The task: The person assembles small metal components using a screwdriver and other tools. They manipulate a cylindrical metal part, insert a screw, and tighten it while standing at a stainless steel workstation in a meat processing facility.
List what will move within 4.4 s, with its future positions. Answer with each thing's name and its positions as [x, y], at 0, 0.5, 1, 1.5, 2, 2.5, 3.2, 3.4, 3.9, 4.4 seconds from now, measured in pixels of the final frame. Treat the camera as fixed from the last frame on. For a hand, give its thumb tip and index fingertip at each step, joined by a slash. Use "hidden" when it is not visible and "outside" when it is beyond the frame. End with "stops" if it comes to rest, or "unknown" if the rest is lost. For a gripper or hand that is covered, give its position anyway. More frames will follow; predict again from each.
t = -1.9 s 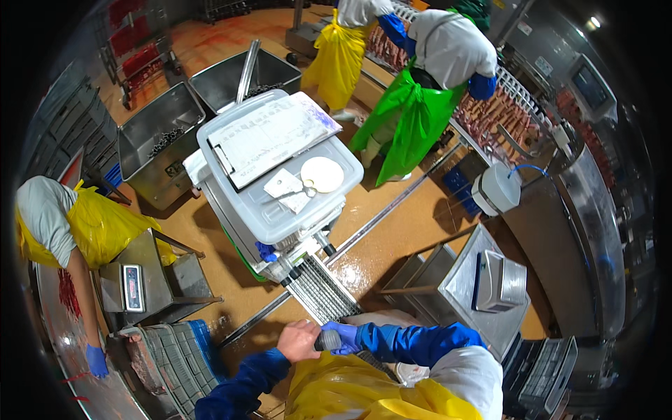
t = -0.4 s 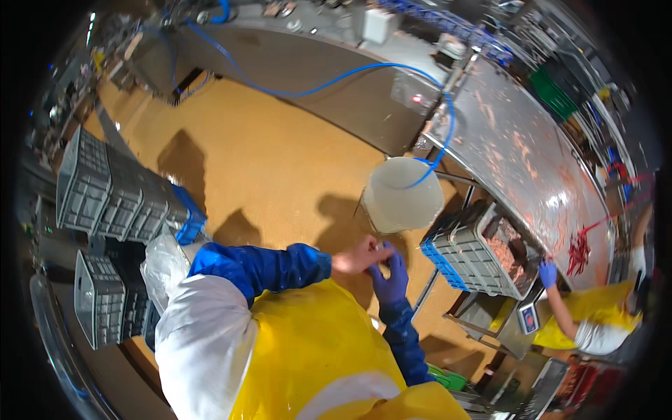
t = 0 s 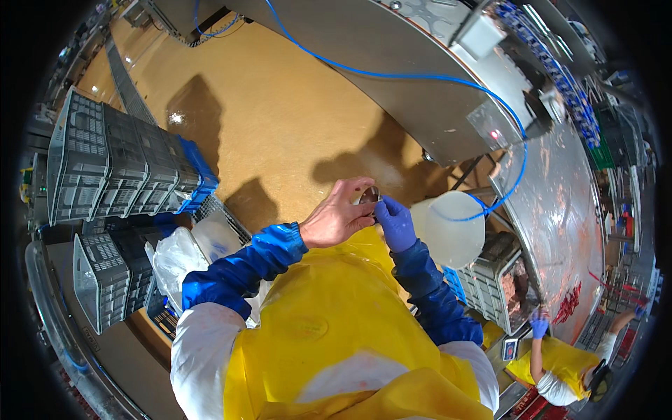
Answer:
conical steel fitting: [369, 196] [340, 65] [347, 17] outside [373, 0] [348, 4] [357, 8] [355, 7] outside outside
steel hex cap nut: hidden [395, 8] [395, 8] [395, 8] [395, 8] [395, 8] [397, 11] outside outside outside
left hand: [366, 223]/[373, 208] [337, 67]/[339, 66] [338, 11]/[350, 18] outside [360, 9]/[368, 3] outside/[354, 7] [366, 0]/[366, 7] outside/[371, 3] outside outside
right hand: [372, 206]/[368, 203] [342, 66]/[341, 74] [378, 13]/[380, 7] outside outside/[368, 2] [353, 10]/[363, 8] [390, 12]/[399, 11] outside outside outside

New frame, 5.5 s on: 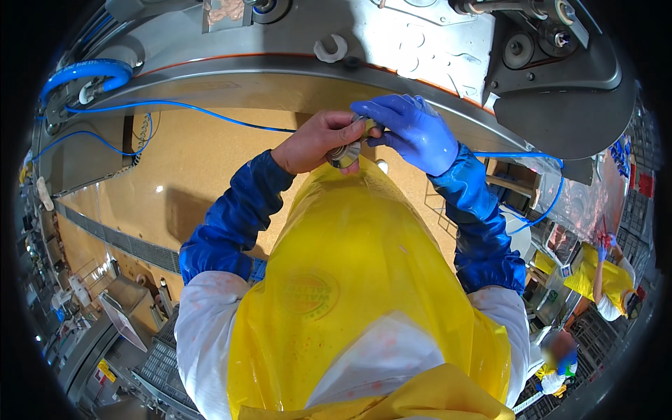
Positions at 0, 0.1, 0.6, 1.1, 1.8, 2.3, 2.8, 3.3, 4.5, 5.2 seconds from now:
conical steel fitting: [343, 153] [338, 152] [328, 133] [346, 134] [357, 140] [361, 144] [362, 147] [363, 151] [349, 136] [369, 125]
steel hex cap nut: [366, 125] [362, 120] [337, 102] [364, 107] [372, 110] [379, 116] [384, 118] [388, 125] [405, 124] [401, 142]
left hand: [361, 121]/[376, 135] [355, 123]/[368, 135] [331, 99]/[344, 104] [353, 97]/[357, 103] [358, 99]/[370, 108] [363, 100]/[385, 114] [368, 107]/[383, 117] [373, 112]/[385, 124] [368, 124]/[368, 106] [383, 134]/[376, 99]
right hand: [375, 142]/[356, 106] [375, 132]/[362, 99] [358, 65]/[356, 55] [375, 105]/[367, 96] [380, 107]/[374, 105] [390, 114]/[379, 109] [400, 116]/[396, 101] [398, 125]/[396, 104] [427, 129]/[401, 108] [374, 148]/[386, 114]

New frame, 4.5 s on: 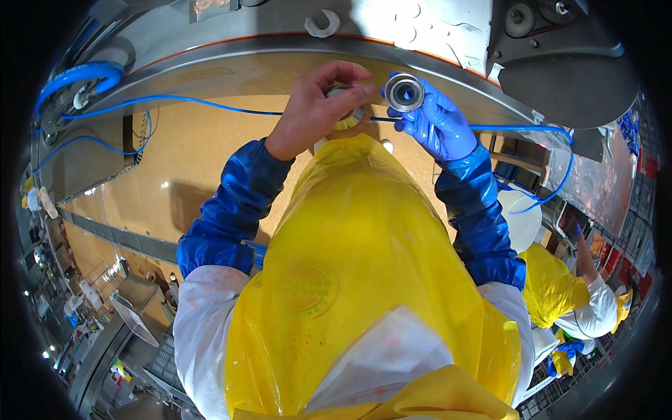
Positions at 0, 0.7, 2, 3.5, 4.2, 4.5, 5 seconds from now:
conical steel fitting: [345, 109] [366, 95] [368, 108] [368, 117] [362, 106] [366, 111] [363, 106]
steel hex cap nut: [404, 92] [400, 111] [391, 117] [400, 125] [403, 120] [406, 123] [399, 121]
left hand: [365, 95]/[363, 77] [380, 104]/[372, 69] [369, 104]/[376, 89] [361, 124]/[383, 96] [366, 120]/[364, 83] [365, 125]/[368, 87] [370, 126]/[366, 87]
right hand: [428, 97]/[400, 78] [373, 120]/[383, 83] [379, 133]/[383, 94] [378, 136]/[380, 99] [374, 134]/[380, 97] [376, 135]/[382, 98] [374, 131]/[382, 93]

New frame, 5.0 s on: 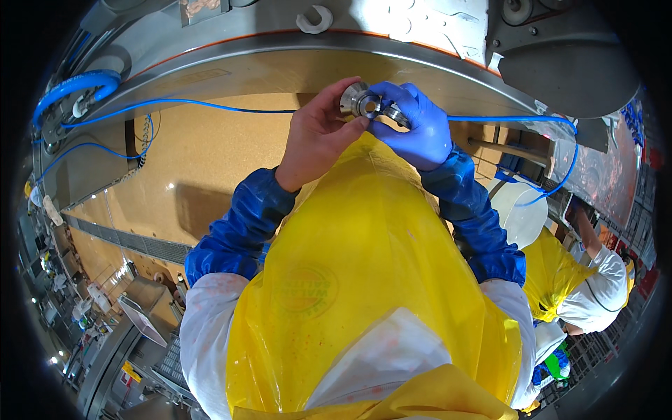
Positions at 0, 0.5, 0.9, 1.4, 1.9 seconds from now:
conical steel fitting: [357, 101] [354, 101] [354, 95] [360, 108] [373, 105]
steel hex cap nut: [395, 114] [390, 116] [392, 110] [383, 106] [391, 107]
left hand: [365, 121]/[359, 81] [363, 111]/[357, 85] [348, 99]/[367, 79] [348, 83]/[369, 98] [376, 116]/[378, 89]
right hand: [370, 126]/[376, 86] [362, 128]/[370, 89] [360, 123]/[374, 86] [381, 125]/[379, 90] [386, 127]/[386, 91]

